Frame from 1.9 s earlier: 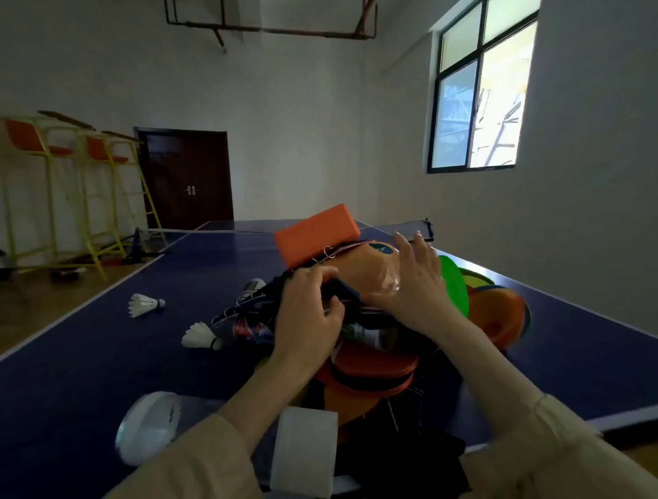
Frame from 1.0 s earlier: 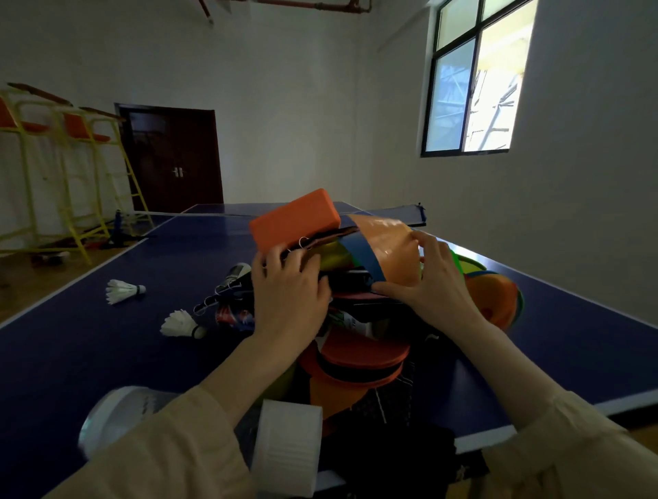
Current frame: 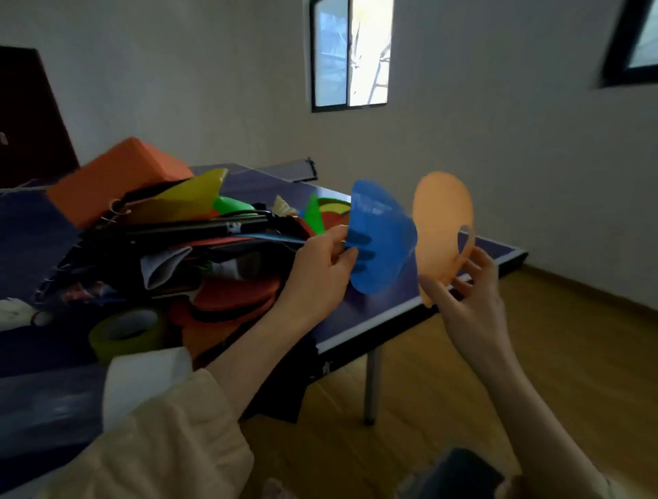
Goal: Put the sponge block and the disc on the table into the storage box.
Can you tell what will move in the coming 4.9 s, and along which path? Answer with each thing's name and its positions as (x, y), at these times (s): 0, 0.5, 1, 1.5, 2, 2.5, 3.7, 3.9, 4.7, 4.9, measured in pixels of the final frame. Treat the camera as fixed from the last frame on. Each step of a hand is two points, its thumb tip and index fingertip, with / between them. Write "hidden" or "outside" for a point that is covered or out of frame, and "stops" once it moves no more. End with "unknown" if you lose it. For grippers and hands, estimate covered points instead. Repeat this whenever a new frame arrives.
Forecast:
orange disc cone: (443, 235) (536, 479) outside stops
blue disc cone: (380, 237) (477, 405) (492, 471) outside stops
orange sponge block: (115, 179) (115, 179) (115, 179) (115, 179) (115, 179) (115, 179) (71, 144) (122, 99) (563, 428) (556, 485)
yellow disc cone: (183, 199) (183, 199) (183, 199) (183, 199) (183, 199) (183, 199) (213, 182) (243, 182) (560, 484) outside
left hand: (353, 248)/(369, 240) (452, 393)/(457, 377) (472, 461)/(475, 434) (447, 405)/(454, 387) (260, 255)/(275, 246) (111, 204)/(53, 123) (78, 189)/(21, 136) (126, 154)/(66, 84) (535, 451)/(511, 365) outside/(511, 424)
right hand: (422, 278)/(464, 242) (502, 482)/(537, 475) (553, 460)/(589, 448) (481, 381)/(494, 359) (292, 276)/(299, 253) (203, 205)/(191, 158) (223, 194)/(216, 192) (254, 197)/(245, 192) (542, 487)/(549, 494) outside

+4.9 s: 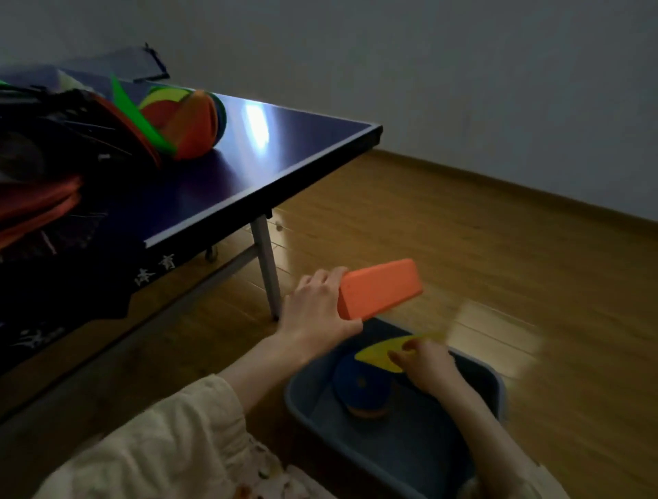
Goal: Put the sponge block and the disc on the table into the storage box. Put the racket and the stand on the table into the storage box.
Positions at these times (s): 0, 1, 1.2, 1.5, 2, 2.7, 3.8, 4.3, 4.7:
orange sponge block: (372, 291) (346, 402) stops
yellow disc cone: (391, 353) (418, 431) stops
left hand: (367, 316)/(348, 261) (322, 315)/(321, 300) (283, 257)/(286, 240) (56, 85)/(68, 76) outside outside outside outside outside
right hand: (390, 352)/(401, 363) (356, 305)/(359, 313) (299, 259)/(305, 266) (123, 123)/(134, 127) outside outside outside outside outside

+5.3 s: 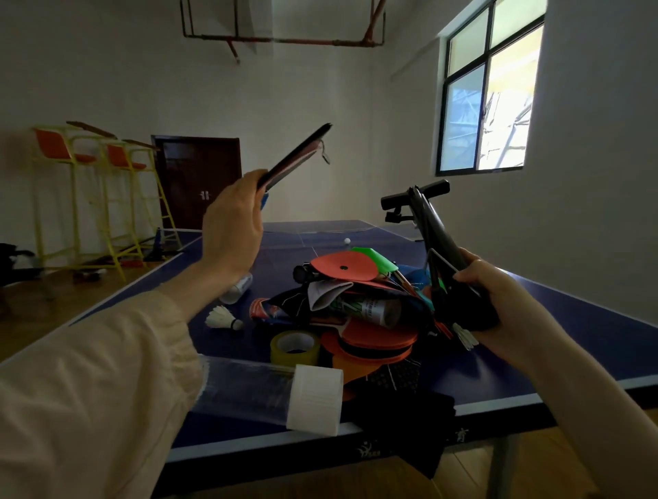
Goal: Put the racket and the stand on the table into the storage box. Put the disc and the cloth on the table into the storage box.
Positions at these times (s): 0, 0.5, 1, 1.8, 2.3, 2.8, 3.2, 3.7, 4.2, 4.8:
black hand pump: (442, 255) outside outside outside outside hidden hidden hidden hidden hidden
flip scoreboard: (288, 167) (502, 188) outside outside outside outside hidden hidden hidden hidden
red flat disc: (344, 265) (344, 265) (344, 265) (344, 265) (344, 265) (344, 265) (344, 265) (344, 265) (346, 265) (337, 241)
red flat disc: hidden hidden hidden hidden hidden hidden hidden hidden (371, 283) (368, 268)
left hand: (262, 186)/(264, 171) (438, 188)/(440, 173) outside outside outside outside outside (391, 304)/(393, 289) (329, 280)/(337, 255) (320, 229)/(315, 234)
right hand: (448, 278)/(421, 256) outside/(633, 348) outside outside outside outside outside (445, 319)/(433, 316) (381, 284)/(376, 278) (392, 269)/(391, 280)

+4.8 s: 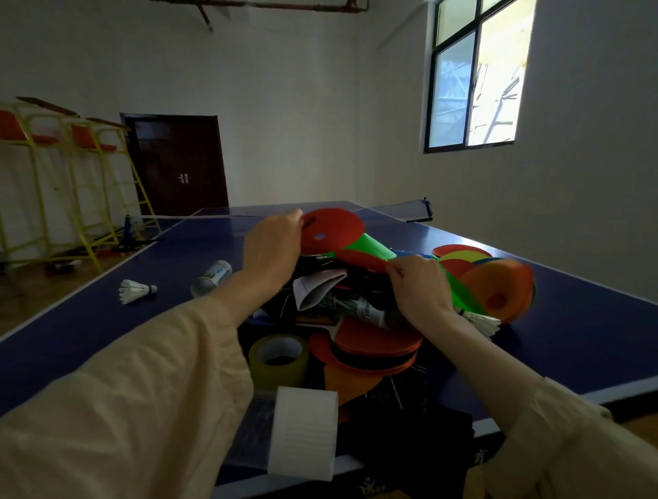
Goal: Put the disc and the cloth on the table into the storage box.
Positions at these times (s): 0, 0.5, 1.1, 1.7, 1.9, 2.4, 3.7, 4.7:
red flat disc: (324, 231) (348, 184) outside hidden hidden hidden hidden hidden
red flat disc: (364, 261) (432, 197) outside hidden hidden hidden hidden hidden
light grey cloth: (317, 288) (317, 288) (317, 288) (317, 288) (317, 288) (317, 288) (329, 276) (323, 249)
black cloth with white stripes: (368, 285) (368, 285) (368, 285) (368, 285) (368, 285) (368, 285) (388, 284) (471, 277)
left hand: (303, 216)/(298, 221) (310, 177)/(322, 173) outside outside outside outside (332, 281)/(316, 262) (306, 220)/(303, 234)
right hand: (393, 262)/(390, 274) (495, 207)/(472, 227) outside outside outside outside (418, 288)/(404, 289) (514, 260)/(494, 259)

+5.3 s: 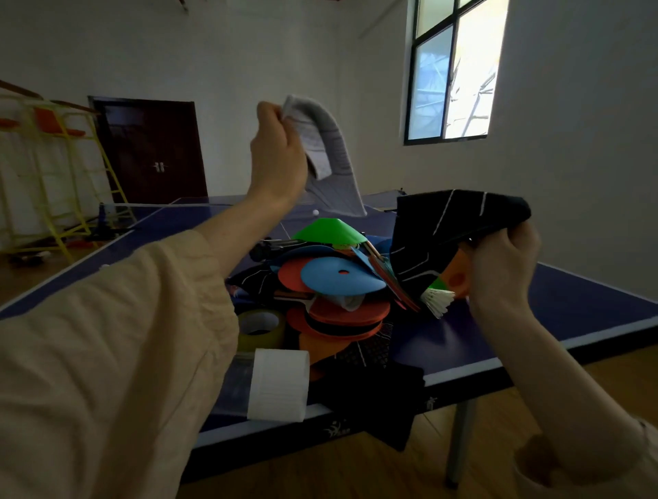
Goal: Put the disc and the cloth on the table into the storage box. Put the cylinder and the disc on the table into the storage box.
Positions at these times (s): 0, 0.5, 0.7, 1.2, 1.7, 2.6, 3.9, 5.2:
light grey cloth: (325, 159) outside outside outside outside stops
black cloth with white stripes: (444, 228) outside outside outside outside hidden hidden hidden
clear cylinder with white cap: (236, 384) (236, 384) hidden hidden hidden (197, 378) outside outside
plain black cloth: (370, 399) (370, 399) (370, 399) (370, 399) (370, 399) (374, 394) outside hidden
left hand: (283, 116)/(285, 121) (561, 292)/(561, 293) (638, 424)/(629, 436) outside outside (317, 404)/(291, 343) outside outside
right hand: (485, 222)/(472, 211) outside outside outside outside (390, 387)/(409, 357) outside outside

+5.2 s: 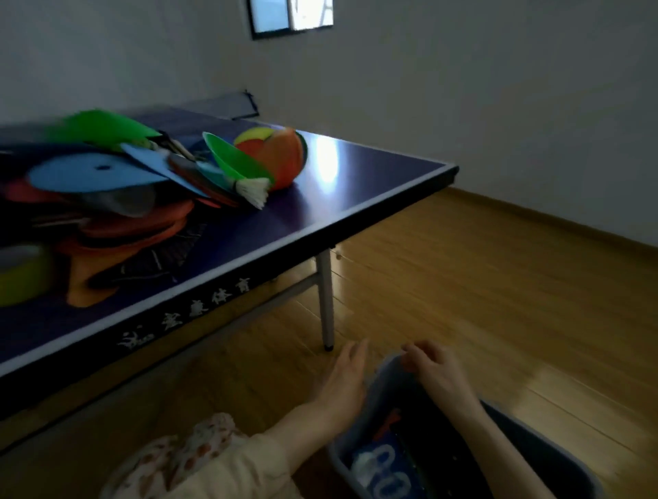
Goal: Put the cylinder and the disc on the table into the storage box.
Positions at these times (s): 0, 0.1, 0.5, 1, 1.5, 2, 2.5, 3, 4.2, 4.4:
blue flat disc: (98, 171) (98, 171) (98, 171) (109, 176) (141, 209) (291, 277) (487, 424) outside hidden hidden
red flat disc: (25, 190) (25, 190) (25, 190) (24, 182) (75, 179) (182, 210) (368, 359) (417, 421) hidden hidden
left hand: (365, 380)/(370, 329) (334, 341)/(338, 295) (127, 244)/(125, 202) (72, 212)/(47, 180) (65, 200)/(69, 198) (167, 238)/(163, 213) (355, 363)/(353, 340) (401, 427)/(386, 395) (109, 189)/(75, 148) (114, 192)/(66, 151)
right hand: (407, 344)/(400, 350) (363, 313)/(356, 320) (191, 220)/(193, 213) (122, 179)/(127, 185) (168, 211)/(165, 209) (329, 276)/(323, 263) (516, 436)/(515, 432) (514, 429)/(535, 424) (177, 212)/(179, 205) (182, 193)/(182, 176)

